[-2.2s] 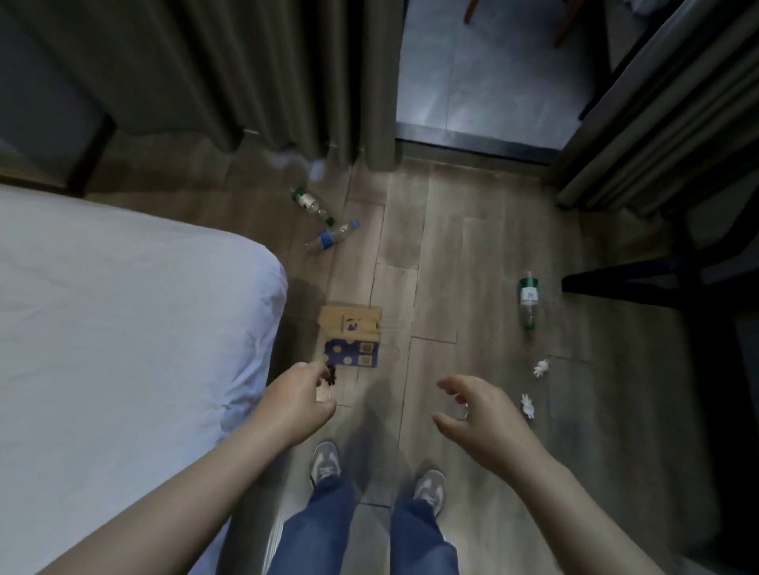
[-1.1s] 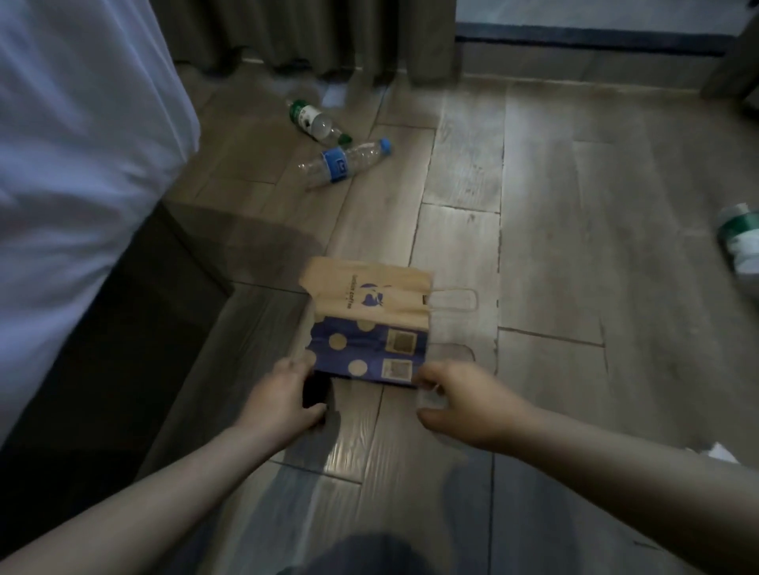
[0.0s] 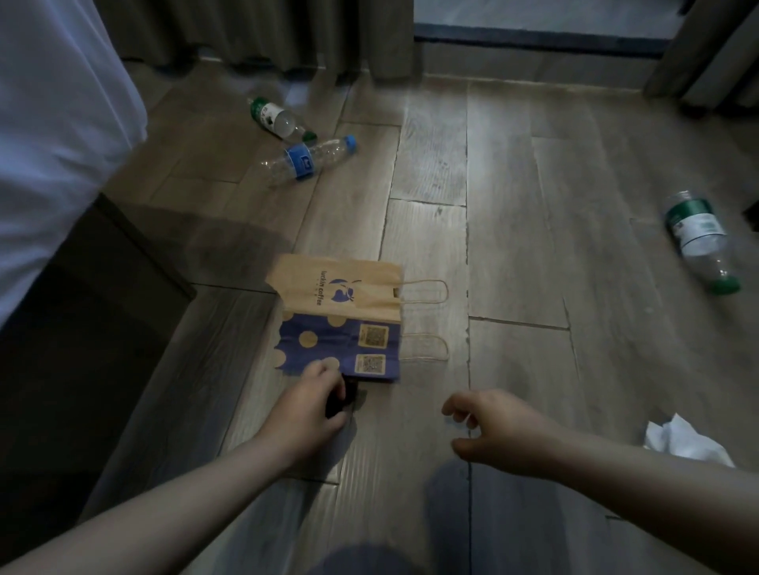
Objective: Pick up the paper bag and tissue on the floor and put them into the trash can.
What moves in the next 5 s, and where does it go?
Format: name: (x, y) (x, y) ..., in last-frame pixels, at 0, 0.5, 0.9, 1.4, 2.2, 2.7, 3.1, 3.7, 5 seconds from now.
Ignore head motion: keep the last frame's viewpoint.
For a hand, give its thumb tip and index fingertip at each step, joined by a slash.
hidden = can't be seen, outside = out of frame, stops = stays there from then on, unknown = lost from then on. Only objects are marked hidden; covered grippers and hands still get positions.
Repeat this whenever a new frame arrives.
brown and blue polka-dot paper bag: (340, 317) (340, 313) (376, 325) (481, 345) (504, 334) (505, 333) (504, 333) (507, 331) (497, 362)
large crumpled white tissue: (685, 443) (685, 443) (685, 443) (685, 443) (685, 443) (685, 443) (685, 443) (686, 468) (637, 467)
small twisted white tissue scrap: outside outside outside outside (746, 441) (756, 453) hidden hidden hidden
small white tissue wad: outside outside outside outside outside outside (755, 425) (730, 429) hidden
left hand: (350, 408)/(347, 390) (359, 382)/(363, 322) (406, 388)/(411, 337) (526, 412)/(528, 361) (566, 405)/(550, 350) (567, 401)/(550, 351) (563, 400)/(551, 351) (566, 412)/(547, 349) (559, 393)/(568, 386)
right hand: (445, 437)/(434, 400) (458, 434)/(447, 400) (510, 418)/(504, 387) (688, 431)/(703, 401) (755, 436)/outside (740, 374)/outside (718, 420)/(750, 400) (641, 447)/(704, 413) (617, 460)/(638, 424)

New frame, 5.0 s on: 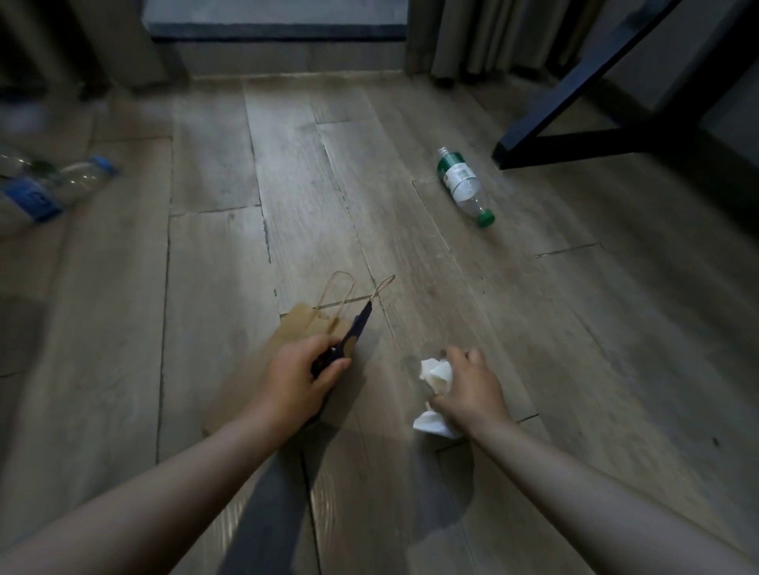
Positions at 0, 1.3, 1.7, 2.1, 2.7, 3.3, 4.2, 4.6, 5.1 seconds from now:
large crumpled white tissue: (436, 397) outside hidden hidden hidden hidden hidden hidden hidden

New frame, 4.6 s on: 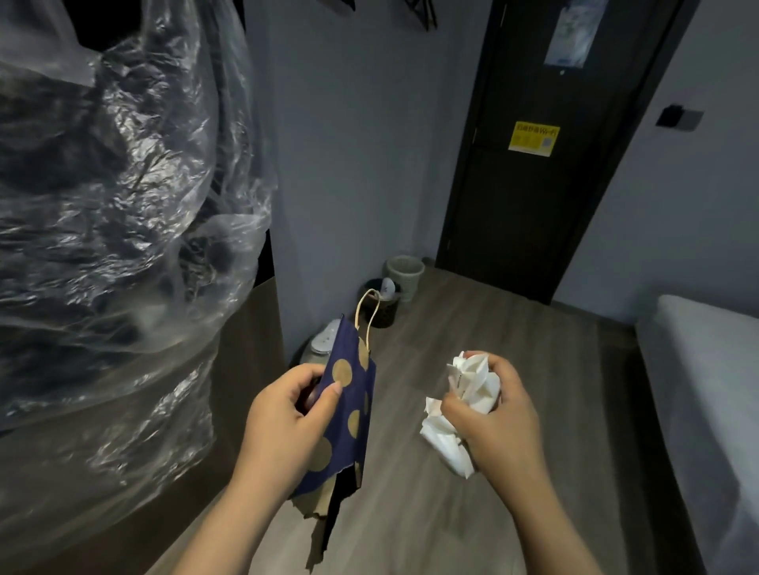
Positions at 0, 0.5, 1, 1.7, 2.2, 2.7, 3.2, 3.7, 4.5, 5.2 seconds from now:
brown and blue polka-dot paper bag: (340, 424) (384, 276) (368, 221) (397, 193) (397, 187) (391, 194) (391, 228) (385, 261) (384, 275) (381, 257)
large crumpled white tissue: (460, 409) (450, 275) (421, 223) (438, 196) (432, 193) (422, 198) (414, 229) (407, 259) (395, 279) (389, 269)
left hand: (339, 386)/(349, 385) (376, 269)/(383, 265) (367, 222)/(369, 223) (391, 197)/(394, 197) (393, 194)/(395, 194) (389, 204)/(387, 208) (386, 238)/(385, 240) (380, 271)/(377, 272) (379, 288)/(377, 289) (375, 271)/(375, 273)
right hand: (446, 402)/(457, 364) (445, 278)/(447, 257) (416, 229)/(421, 215) (433, 197)/(438, 191) (427, 196)/(432, 189) (418, 202)/(421, 196) (411, 232)/(411, 228) (404, 261)/(406, 259) (392, 279)/(394, 279) (393, 270)/(392, 271)

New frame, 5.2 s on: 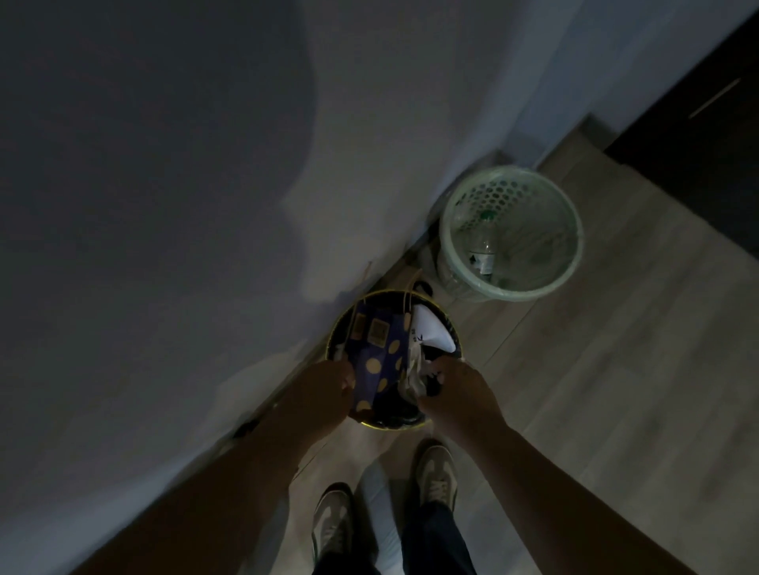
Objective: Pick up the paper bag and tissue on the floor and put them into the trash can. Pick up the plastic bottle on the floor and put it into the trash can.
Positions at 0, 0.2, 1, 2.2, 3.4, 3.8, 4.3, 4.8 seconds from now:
right hand: (426, 393)/(425, 371) (438, 413)/(438, 378) unknown

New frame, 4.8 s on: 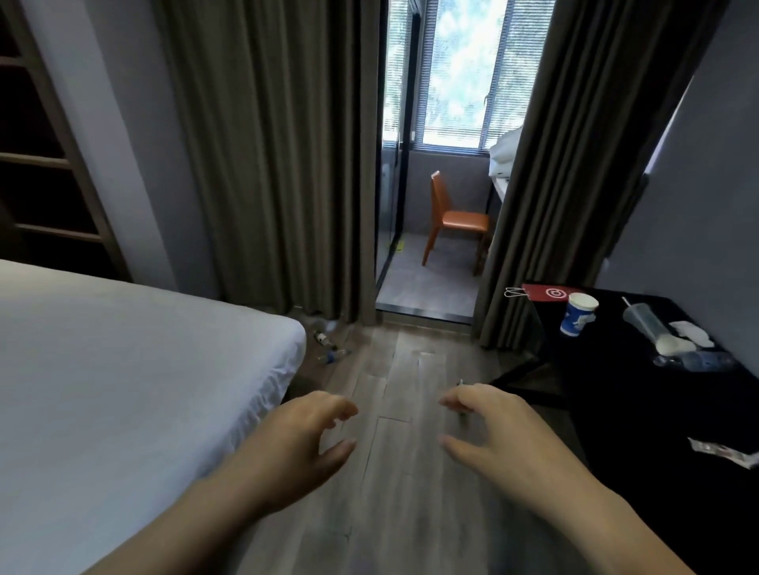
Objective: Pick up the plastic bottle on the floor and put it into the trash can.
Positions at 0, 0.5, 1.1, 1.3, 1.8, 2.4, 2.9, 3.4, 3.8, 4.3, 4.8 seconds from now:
left hand: (361, 440)/(365, 414) (347, 305)/(349, 298) (358, 264)/(358, 260) (357, 254)/(356, 252) (342, 250)/(342, 251) (341, 291)/(337, 291) (337, 344)/(334, 342) (335, 362)/(330, 356) stops
right hand: (436, 440)/(433, 399) (395, 309)/(395, 295) (390, 263)/(389, 255) (388, 252)/(388, 246) (368, 246)/(368, 244) (362, 279)/(361, 277) (354, 336)/(353, 332) (350, 345)/(348, 342) (336, 343)/(338, 339) (329, 345)/(331, 340) (338, 343)/(340, 338)

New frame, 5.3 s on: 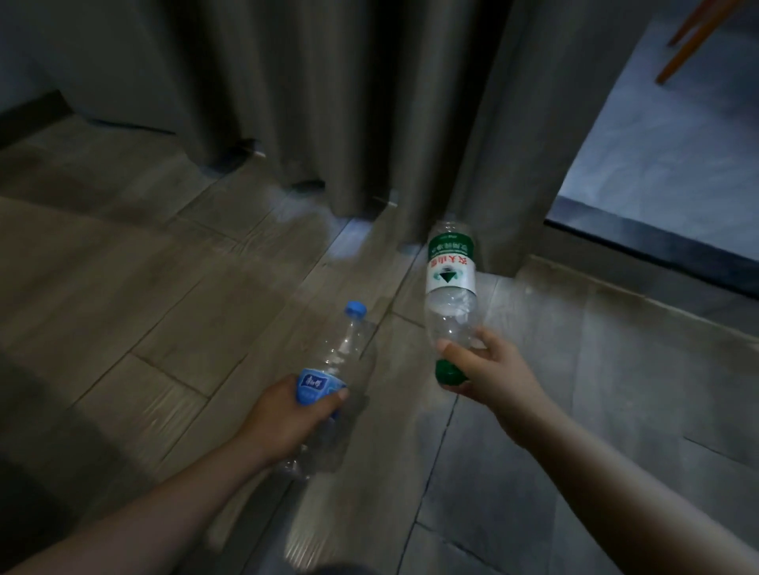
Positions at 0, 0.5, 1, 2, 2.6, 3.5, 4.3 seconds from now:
blue-label plastic bottle: (324, 382) (392, 416) hidden hidden hidden hidden hidden
green-label plastic bottle: (451, 296) (583, 403) hidden hidden hidden hidden hidden
left hand: (346, 392)/(327, 401) (439, 401)/(408, 441) unknown
right hand: (439, 345)/(452, 332) (586, 471)/(574, 469) unknown

